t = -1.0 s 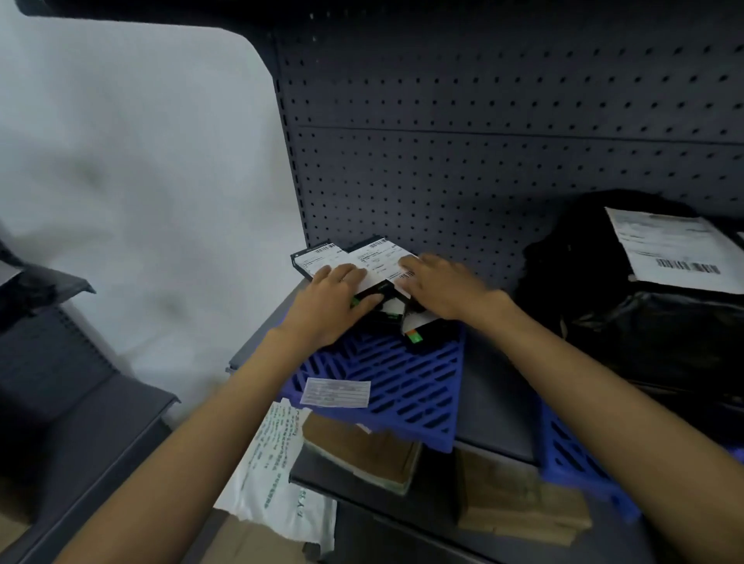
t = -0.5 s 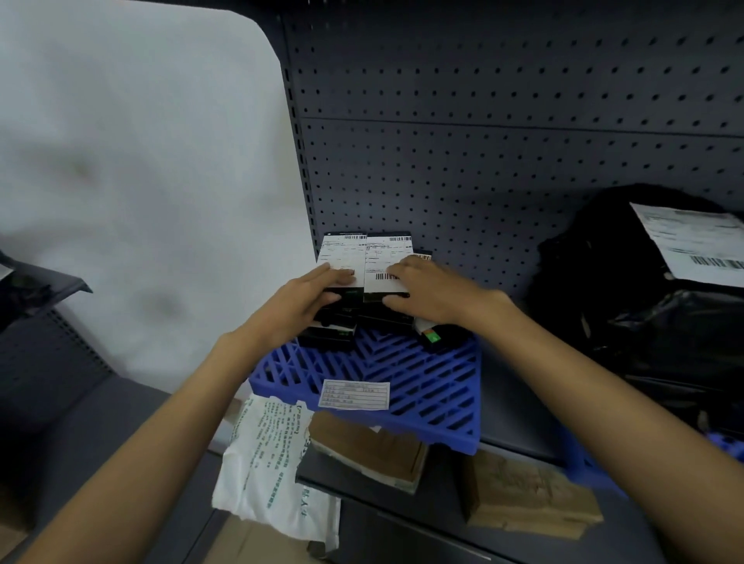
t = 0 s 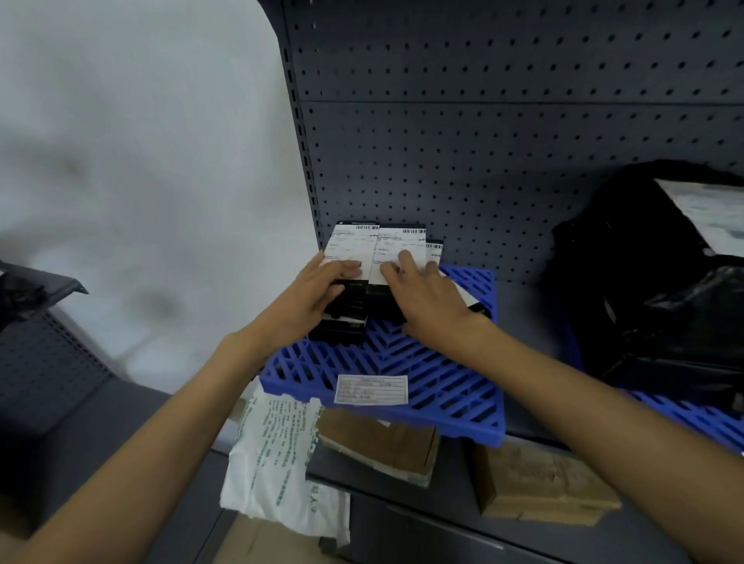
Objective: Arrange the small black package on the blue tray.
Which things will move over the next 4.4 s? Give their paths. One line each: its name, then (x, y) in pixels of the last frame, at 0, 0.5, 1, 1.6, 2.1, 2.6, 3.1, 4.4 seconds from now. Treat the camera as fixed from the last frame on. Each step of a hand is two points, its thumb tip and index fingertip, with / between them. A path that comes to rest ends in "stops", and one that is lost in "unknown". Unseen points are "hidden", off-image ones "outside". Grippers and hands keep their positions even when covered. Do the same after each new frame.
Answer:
small black package with white label: (350, 256) (350, 259) (358, 258) (390, 256) (397, 257) (377, 255) (368, 257) (377, 251)
small black package with white label: (398, 257) (406, 256) (412, 256) (442, 251) (449, 260) (429, 262) (420, 263) (426, 258)
left hand: (338, 287)/(353, 273) (384, 316)/(363, 270) (369, 332)/(354, 265) (396, 327)/(389, 271) (395, 328)/(393, 273) (362, 322)/(372, 269) (338, 301)/(357, 269) (365, 290)/(373, 268)
right hand: (414, 319)/(393, 267) (437, 308)/(407, 257) (411, 321)/(389, 256) (416, 281)/(402, 260) (459, 345)/(442, 266) (427, 324)/(421, 264) (439, 317)/(413, 264) (419, 301)/(419, 259)

